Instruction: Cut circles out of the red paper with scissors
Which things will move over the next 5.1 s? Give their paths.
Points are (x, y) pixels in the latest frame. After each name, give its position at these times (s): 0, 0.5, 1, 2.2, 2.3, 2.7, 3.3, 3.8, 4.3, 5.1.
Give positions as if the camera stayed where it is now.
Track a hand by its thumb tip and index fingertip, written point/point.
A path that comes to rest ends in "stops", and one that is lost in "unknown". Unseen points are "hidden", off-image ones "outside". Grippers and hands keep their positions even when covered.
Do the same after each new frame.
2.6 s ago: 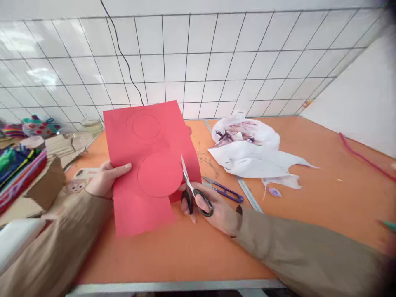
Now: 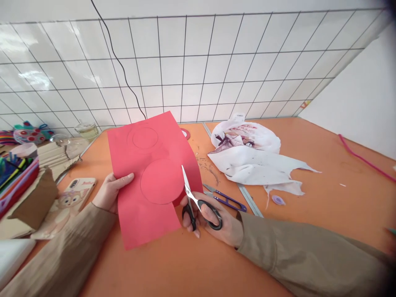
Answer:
red paper sheet with drawn circles: (152, 171) (155, 160) (158, 164) (155, 168) (155, 169) (155, 170) (157, 172) (158, 174) stops
black-handled scissors: (194, 200) (195, 197) (196, 195) (197, 197) (198, 197) (202, 197) (202, 199) (204, 199) stops
left hand: (136, 175)/(138, 167) (142, 161)/(144, 154) (145, 164)/(145, 158) (141, 169)/(142, 163) (140, 170)/(141, 163) (140, 172)/(141, 162) (144, 174)/(145, 165) stops
right hand: (201, 205)/(186, 207) (203, 200)/(184, 202) (203, 199)/(188, 202) (203, 201)/(189, 201) (203, 203)/(189, 201) (205, 203)/(191, 201) (204, 205)/(195, 207) (206, 204)/(193, 203) (210, 204)/(197, 203) (209, 205)/(199, 204)

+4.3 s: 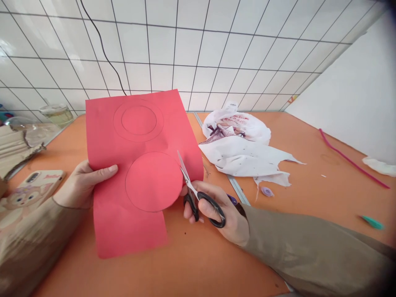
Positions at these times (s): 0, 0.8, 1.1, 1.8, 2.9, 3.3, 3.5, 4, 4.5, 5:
right hand: (200, 199)/(185, 197) (199, 200)/(188, 198) (198, 200)/(187, 198) (195, 200)/(185, 199) (194, 202)/(186, 199) (194, 202)/(186, 199) (194, 203)/(186, 200) (194, 205)/(185, 200) stops

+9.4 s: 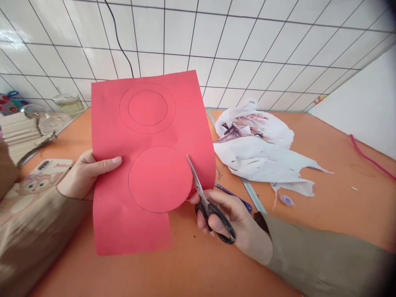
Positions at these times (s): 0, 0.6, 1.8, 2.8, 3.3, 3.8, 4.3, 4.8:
red paper sheet with drawn circles: (149, 160) (149, 161) (150, 163) (149, 164) (149, 164) (149, 165) (149, 166) (152, 169)

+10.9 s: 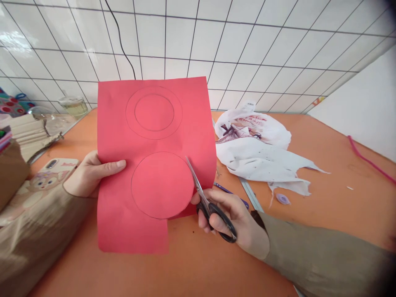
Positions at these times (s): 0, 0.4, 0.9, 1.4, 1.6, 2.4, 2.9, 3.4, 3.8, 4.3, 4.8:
red paper sheet with drawn circles: (154, 165) (154, 165) (154, 167) (153, 168) (153, 168) (153, 168) (152, 169) (150, 171) (152, 176) (154, 176) (154, 171)
black-handled scissors: (206, 202) (206, 204) (206, 205) (206, 206) (206, 206) (206, 207) (206, 207) stops
right hand: (210, 215)/(195, 206) (209, 217)/(196, 208) (210, 220)/(195, 210) (210, 221)/(193, 209) (209, 221)/(193, 209) (210, 220)/(193, 211) (211, 223)/(195, 213) (210, 227)/(195, 214) (213, 228)/(196, 217) (217, 229)/(196, 217) (212, 228)/(193, 214)

